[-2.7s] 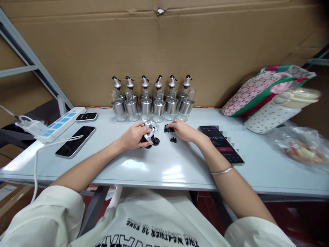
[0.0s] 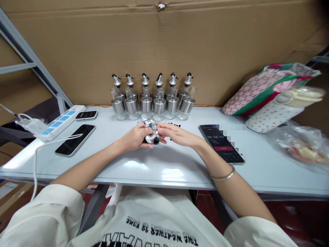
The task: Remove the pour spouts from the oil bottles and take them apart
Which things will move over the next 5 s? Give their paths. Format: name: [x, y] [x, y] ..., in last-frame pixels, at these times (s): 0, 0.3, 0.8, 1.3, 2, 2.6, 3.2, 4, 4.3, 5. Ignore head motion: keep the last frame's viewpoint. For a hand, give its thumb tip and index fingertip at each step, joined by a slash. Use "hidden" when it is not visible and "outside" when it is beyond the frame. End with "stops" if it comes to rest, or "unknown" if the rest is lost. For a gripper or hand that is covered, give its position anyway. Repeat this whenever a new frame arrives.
silver spout nozzle: [151, 137] [151, 137] [154, 137] [155, 139] [155, 132] stops
small black spout cap: hidden hidden hidden hidden [162, 126] [168, 120] [176, 131] [175, 134] [175, 135] [174, 139]
left hand: [152, 149]/[151, 136] [150, 149]/[151, 137] [152, 143]/[153, 139] [157, 150]/[154, 139] [150, 130]/[156, 127] [155, 135]/[153, 129] stops
right hand: [157, 130]/[160, 137] [156, 130]/[159, 136] [156, 127]/[161, 138] [157, 129]/[163, 138] [159, 122]/[171, 132] [167, 119]/[170, 123] [175, 133]/[179, 132] [178, 136]/[176, 138] [180, 139]/[177, 138] [180, 136]/[173, 134]

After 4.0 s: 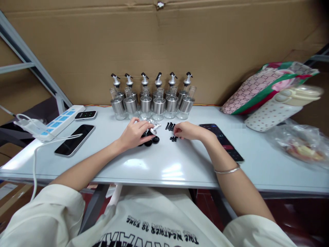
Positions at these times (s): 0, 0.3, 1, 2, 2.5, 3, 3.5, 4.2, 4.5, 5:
small black spout cap: [174, 134] [175, 134] [174, 138] stops
right hand: [178, 135]/[176, 137] [180, 139]/[176, 138] [180, 135]/[173, 134] [173, 143]/[172, 141] [171, 142]/[171, 141] [171, 141]/[173, 140] [173, 143]/[173, 140] [170, 139]/[172, 138] [173, 139]/[174, 139] [173, 140]/[173, 136]

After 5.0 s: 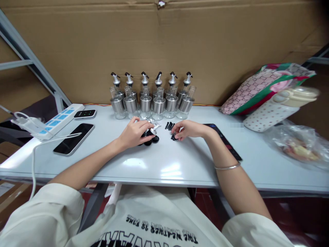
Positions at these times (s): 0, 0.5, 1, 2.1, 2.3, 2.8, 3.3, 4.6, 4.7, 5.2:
silver spout nozzle: [154, 130] [154, 130] [154, 130] [156, 127] [157, 127] [153, 126] [157, 131] [149, 123] [148, 123] [131, 105]
black round spout stopper: [149, 133] [149, 134] [150, 134] [162, 127] [164, 127] hidden hidden [154, 123] [153, 123] [164, 115]
left hand: [154, 135]/[153, 129] [154, 135]/[153, 129] [156, 138]/[153, 130] [151, 129]/[147, 127] [152, 131]/[147, 131] [153, 132]/[146, 132] [158, 137]/[153, 132] [146, 118]/[137, 130] [145, 116]/[135, 131] [130, 102]/[128, 116]
right hand: [173, 139]/[172, 135] [171, 135]/[172, 137] [159, 126]/[160, 130] [159, 123]/[155, 124] [157, 119]/[158, 123] [155, 119]/[157, 128] [158, 120]/[165, 132] [155, 120]/[157, 131] [153, 123]/[154, 129] [163, 119]/[161, 115]

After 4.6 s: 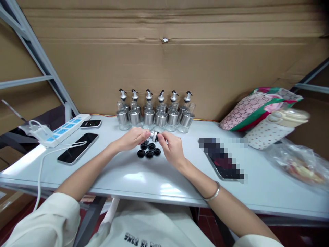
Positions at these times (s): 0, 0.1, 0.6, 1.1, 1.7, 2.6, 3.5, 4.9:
silver spout nozzle: [152, 136] [151, 136] [137, 119] [148, 133] [150, 137] hidden hidden hidden
black round spout stopper: [157, 137] [156, 137] [167, 130] [162, 130] [165, 148] [160, 146] stops
left hand: [150, 132]/[141, 143] [149, 130]/[139, 143] [136, 116]/[133, 128] [147, 136]/[149, 131] [146, 142]/[149, 145] [154, 149]/[157, 145] [157, 156]/[162, 150] [158, 154]/[162, 153]
right hand: [159, 134]/[160, 144] [157, 137]/[157, 142] [165, 133]/[164, 129] [165, 133]/[160, 127] [168, 149]/[161, 148] [179, 136]/[172, 139] [171, 152]/[171, 155] [168, 127]/[163, 122]

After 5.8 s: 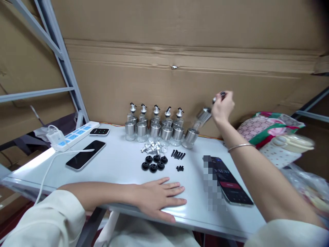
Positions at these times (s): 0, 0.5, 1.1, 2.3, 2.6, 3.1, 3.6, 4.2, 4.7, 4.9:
glass oil bottle with steel sleeve: [204, 117] [177, 172] [166, 187] [170, 171] [163, 181] [167, 180] [167, 180] [200, 141] [193, 137] [191, 136]
silver and black pour spout: [220, 97] [184, 140] [171, 145] [180, 138] [176, 141] [183, 137] [182, 146] [218, 124] [205, 134] [199, 139]
glass oil bottle with steel sleeve: [191, 137] [191, 137] [191, 137] [191, 137] [191, 137] [191, 137] [191, 137] [191, 137] [189, 132] [188, 131]
left hand: [175, 225]/[189, 203] [178, 201]/[171, 162] [164, 211]/[177, 198] [168, 187]/[177, 182] [150, 191]/[170, 199] [162, 201]/[178, 190] [166, 195]/[180, 189] [175, 188]/[180, 188] stops
right hand: [219, 97]/[218, 95] [174, 123]/[181, 135] [162, 125]/[170, 142] [177, 115]/[181, 132] [171, 123]/[178, 135] [187, 115]/[191, 131] [169, 158]/[175, 162] [201, 129]/[213, 135] [199, 130]/[196, 131] [199, 128]/[196, 125]

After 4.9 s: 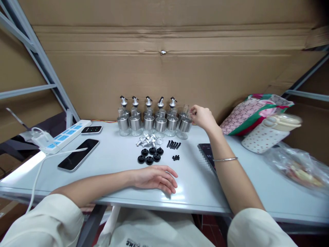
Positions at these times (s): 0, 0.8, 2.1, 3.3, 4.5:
silver and black pour spout: [191, 127] [165, 149] [164, 158] stops
left hand: [172, 179]/[176, 178] [171, 177]/[176, 177] [169, 173]/[163, 167] [169, 168]/[164, 166] [169, 169]/[165, 171]
right hand: [193, 116]/[189, 114] [154, 143]/[149, 147] [159, 159]/[160, 158] [157, 165]/[165, 158] [155, 162]/[165, 157]

